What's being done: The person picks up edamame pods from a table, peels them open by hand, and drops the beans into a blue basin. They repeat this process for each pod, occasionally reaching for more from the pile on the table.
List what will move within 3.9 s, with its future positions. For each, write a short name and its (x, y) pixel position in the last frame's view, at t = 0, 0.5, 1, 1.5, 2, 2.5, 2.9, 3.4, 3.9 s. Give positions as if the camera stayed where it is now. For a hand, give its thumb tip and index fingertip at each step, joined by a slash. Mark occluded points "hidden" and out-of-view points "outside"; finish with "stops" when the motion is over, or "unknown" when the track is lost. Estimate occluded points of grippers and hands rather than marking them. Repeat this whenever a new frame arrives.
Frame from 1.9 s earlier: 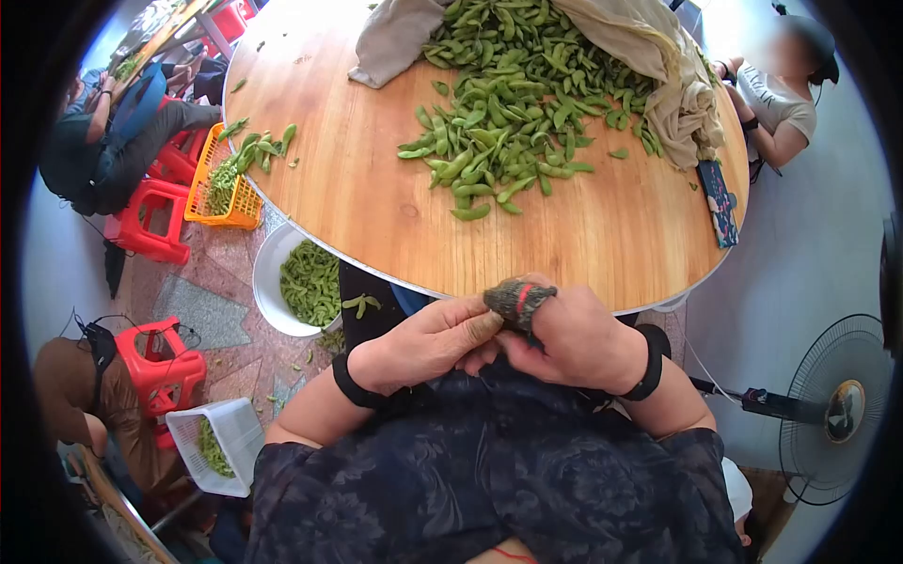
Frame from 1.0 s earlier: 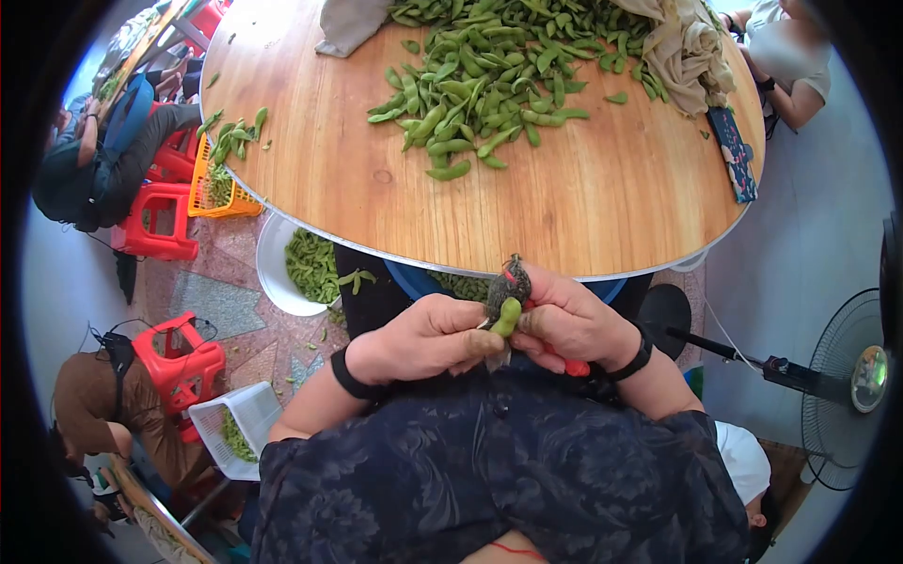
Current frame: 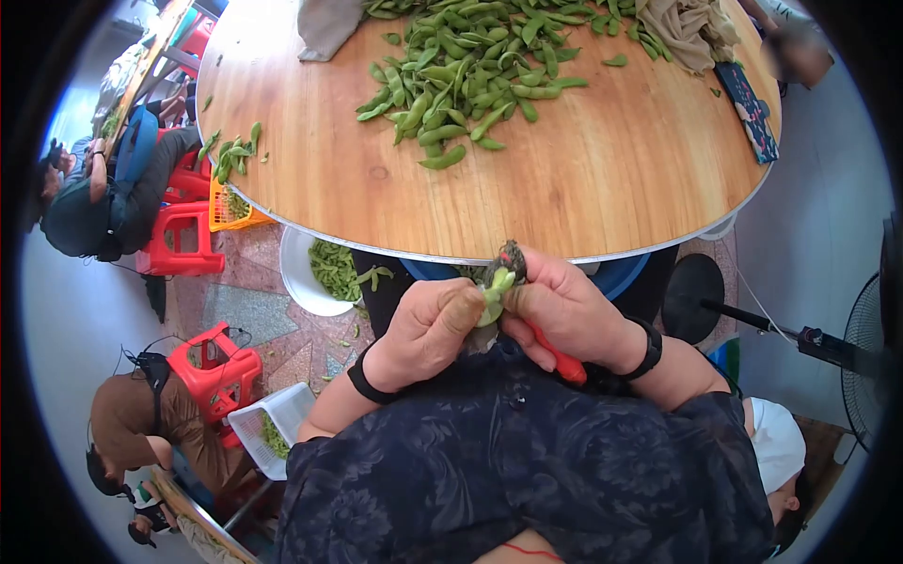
small red-handled knife: (556, 355) hidden hidden hidden (494, 186) (544, 259) (554, 262) (540, 283) (568, 335)
green edamame pod: (494, 296) (501, 332) (506, 323) hidden hidden hidden hidden hidden hidden
green edamame pod: (443, 159) (443, 159) (443, 159) (443, 159) (479, 204) (509, 274) (509, 280) stops
left hand: (474, 290)/(476, 327) (490, 320)/(464, 354) (508, 333)/(489, 353) (335, 299)/(317, 306) (453, 279)/(468, 294) (477, 262)/(502, 298) (498, 302)/(509, 319) (505, 309)/(498, 314) (515, 317)/(501, 308)
right hand: (506, 281)/(502, 295) (522, 314)/(537, 303) (513, 326)/(532, 314) (485, 187)/(480, 180) (479, 195)/(476, 170) (518, 271)/(510, 239) (524, 281)/(525, 258) (526, 294)/(524, 282) (527, 281)/(515, 285)

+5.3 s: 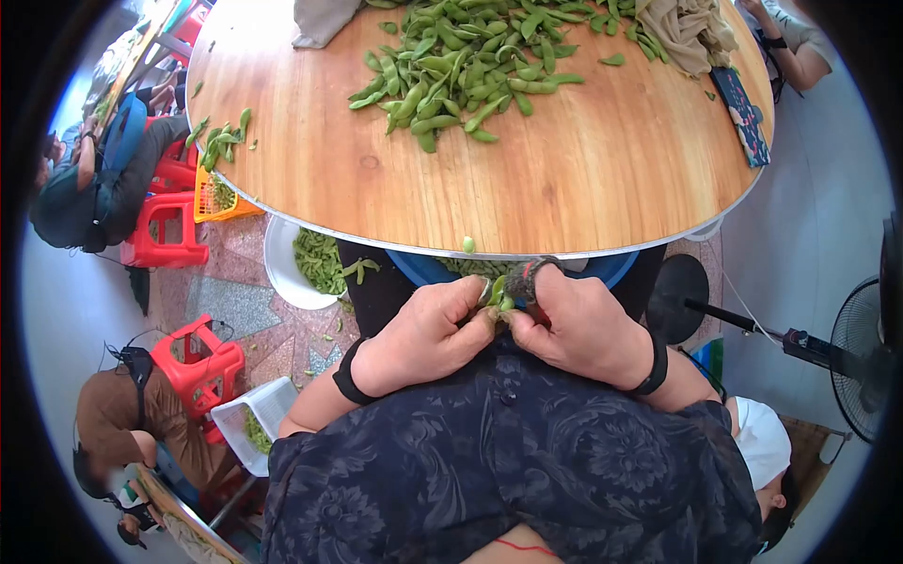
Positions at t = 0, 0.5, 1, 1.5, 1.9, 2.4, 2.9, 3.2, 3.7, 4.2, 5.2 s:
small red-handled knife: hidden hidden hidden hidden hidden (537, 256) (545, 265) (550, 271) (532, 293) (532, 277) (533, 239)
green edamame pod: (499, 296) (448, 299) hidden hidden hidden hidden hidden hidden hidden hidden hidden
green edamame pod: (484, 137) (484, 137) (484, 137) (487, 134) (494, 185) (502, 256) (494, 277) (518, 287) (487, 302) hidden hidden
green edamame pod: (485, 114) (485, 114) (485, 114) (485, 114) (485, 114) (485, 114) (485, 114) (485, 114) (485, 114) (491, 153) (502, 234)
left hand: (492, 315)/(473, 316) (435, 315)/(415, 324) (429, 301)/(425, 286) (447, 318)/(431, 309) (439, 238)/(453, 282) (497, 274)/(492, 287) (477, 273)/(496, 291) (495, 302)/(485, 300) (474, 319)/(446, 323) (340, 288)/(342, 265) (483, 263)/(496, 283)
right hand: (516, 315)/(539, 300) (534, 304)/(534, 292) (507, 297)/(507, 288) (497, 141)/(504, 124) (505, 271)/(487, 263) (530, 263)/(533, 241) (526, 280)/(516, 266) (532, 287)/(522, 277) (522, 309)/(530, 279) (492, 125)/(473, 113) (527, 252)/(513, 232)

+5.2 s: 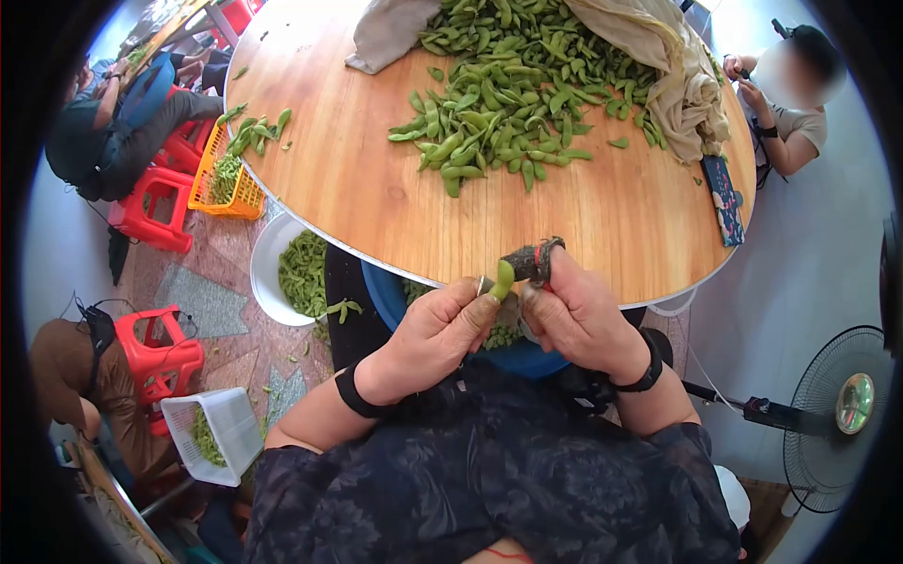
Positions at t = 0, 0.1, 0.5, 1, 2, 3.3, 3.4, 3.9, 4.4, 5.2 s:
small red-handled knife: (536, 285) (539, 294) (533, 309) (543, 368) hidden (557, 301) (532, 302) (507, 317) (535, 378) hidden
green edamame pod: (502, 281) (503, 283) (502, 308) (499, 322) (470, 347) hidden hidden hidden hidden hidden
green edamame pod: (552, 159) (552, 159) (552, 159) (552, 159) (552, 159) (492, 298) (489, 299) (489, 316) (488, 316) (475, 368)
left hand: (491, 299)/(497, 319) (494, 305)/(495, 324) (490, 328)/(466, 331) (485, 332)/(487, 359) (473, 358)/(447, 374) (481, 315)/(494, 334) (483, 315)/(492, 329) (483, 337)/(463, 339) (485, 335)/(472, 324) (465, 383)/(444, 377)
right hand: (530, 295)/(521, 277) (529, 301)/(519, 285) (525, 323)/(521, 312) (509, 319)/(495, 326) (479, 344)/(490, 328) (536, 301)/(532, 271) (518, 314)/(512, 293) (501, 323)/(496, 313) (502, 317)/(494, 325) (496, 374)/(511, 358)

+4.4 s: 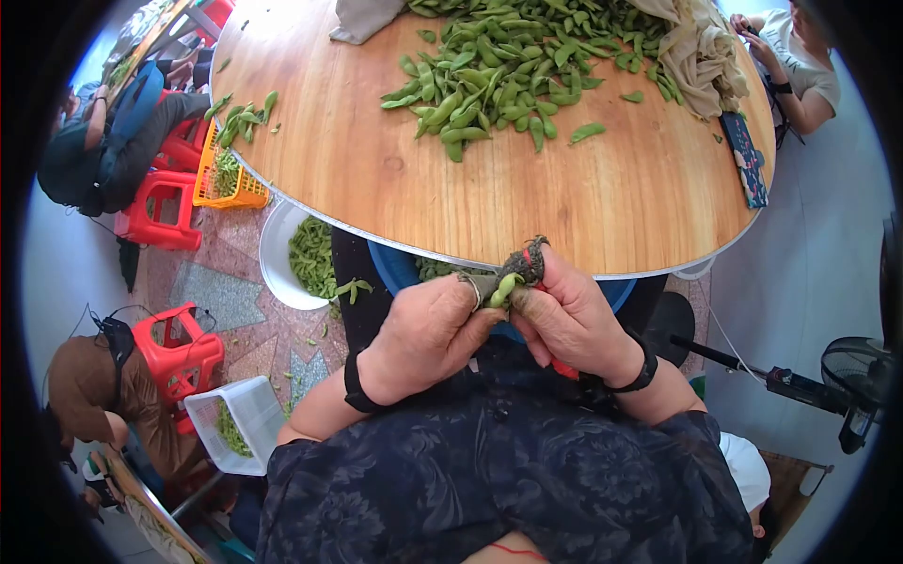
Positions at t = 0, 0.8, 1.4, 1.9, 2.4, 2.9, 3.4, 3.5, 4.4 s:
small red-handled knife: (556, 358) hidden hidden (534, 326) (533, 331) (541, 328) (556, 334) (559, 323) (539, 315)
green edamame pod: (502, 290) (490, 350) (495, 345) (501, 337) (504, 347) (518, 358) (537, 357) (536, 347) (502, 296)
left hand: (499, 312)/(485, 300) (481, 364)/(458, 359) (481, 356)/(463, 355) (495, 345)/(474, 354) (486, 354)/(461, 351) (496, 363)/(470, 344) (512, 377)/(486, 343) (510, 370)/(477, 337) (491, 292)/(504, 296)
right hand: (518, 292)/(509, 301) (513, 354)/(530, 336) (513, 339)/(524, 326) (517, 339)/(527, 326) (517, 339)/(518, 328) (521, 351)/(505, 336) (522, 344)/(501, 323) (523, 335)/(507, 312) (521, 318)/(524, 280)

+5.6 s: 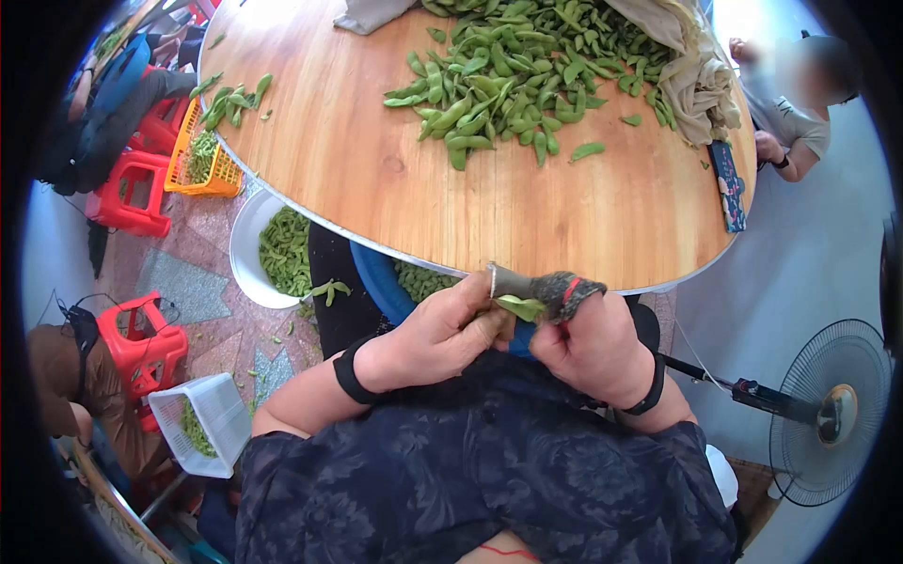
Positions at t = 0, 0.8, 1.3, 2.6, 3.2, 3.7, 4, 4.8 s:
small red-handled knife: (553, 324) hidden hidden (543, 319) (586, 172) (564, 293) (533, 305) (537, 331)
green edamame pod: (587, 151) (584, 153) hidden (511, 317) hidden hidden hidden hidden
green edamame pod: (552, 142) (552, 142) (552, 142) (552, 142) (558, 167) (503, 299) (501, 304) (518, 331)
left hand: (496, 321)/(521, 290) (245, 284)/(218, 252) (503, 313)/(512, 334) (497, 327)/(478, 330) (326, 298)/(338, 271) (500, 312)/(507, 330) (495, 322)/(484, 325) (505, 338)/(485, 339)
right hand: (543, 321)/(541, 292) (601, 162)/(601, 132) (521, 338)/(513, 316) (524, 324)/(539, 301) (574, 177)/(575, 145) (542, 304)/(543, 272) (527, 314)/(531, 295) (540, 338)/(536, 317)

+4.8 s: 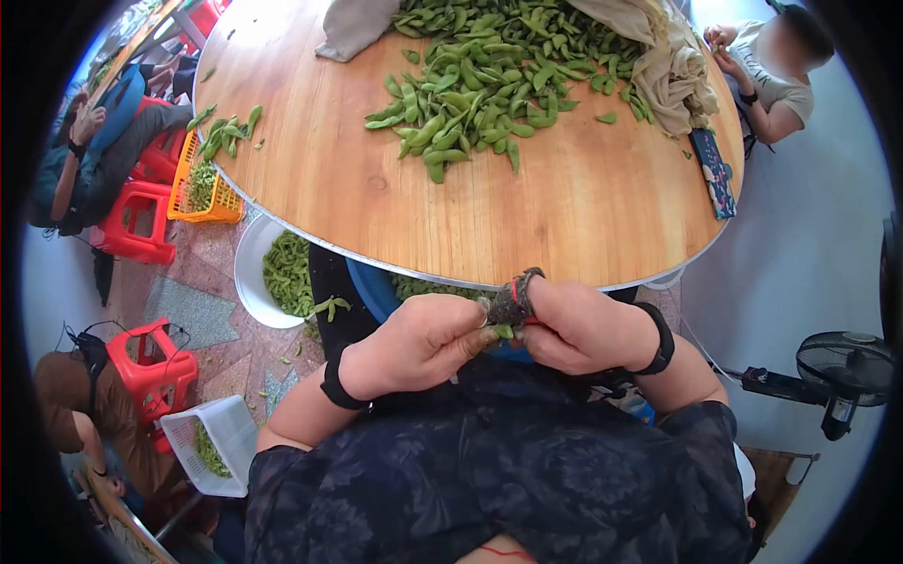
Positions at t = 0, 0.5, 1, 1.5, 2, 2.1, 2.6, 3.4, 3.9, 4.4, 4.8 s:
small red-handled knife: (521, 330) (547, 365) (548, 259) (542, 174) (533, 286) (517, 291) (528, 318) (544, 363) hidden hidden hidden
green edamame pod: (502, 331) (485, 367) (374, 311) hidden hidden hidden hidden hidden hidden hidden hidden
green edamame pod: hidden hidden hidden (515, 178) (468, 296) (463, 293) (474, 305) (480, 333) (462, 318) (484, 348) (468, 337)
left hand: (489, 338)/(471, 340) (473, 377)/(482, 374) (374, 322)/(375, 317) (300, 307)/(283, 269) (464, 305)/(474, 314) (466, 304)/(467, 314) (466, 309)/(453, 310) (464, 323)/(440, 322) (474, 338)/(456, 336) (487, 362)/(460, 357) (460, 342)/(461, 341)
right hand: (524, 337)/(518, 316) (501, 361)/(481, 355) (529, 291)/(528, 272) (530, 176)/(530, 156) (499, 296)/(492, 250) (500, 302)/(495, 268) (496, 311)/(497, 291) (490, 310)/(484, 322) (483, 329)/(495, 311) (505, 351)/(520, 341) (500, 350)/(514, 342)

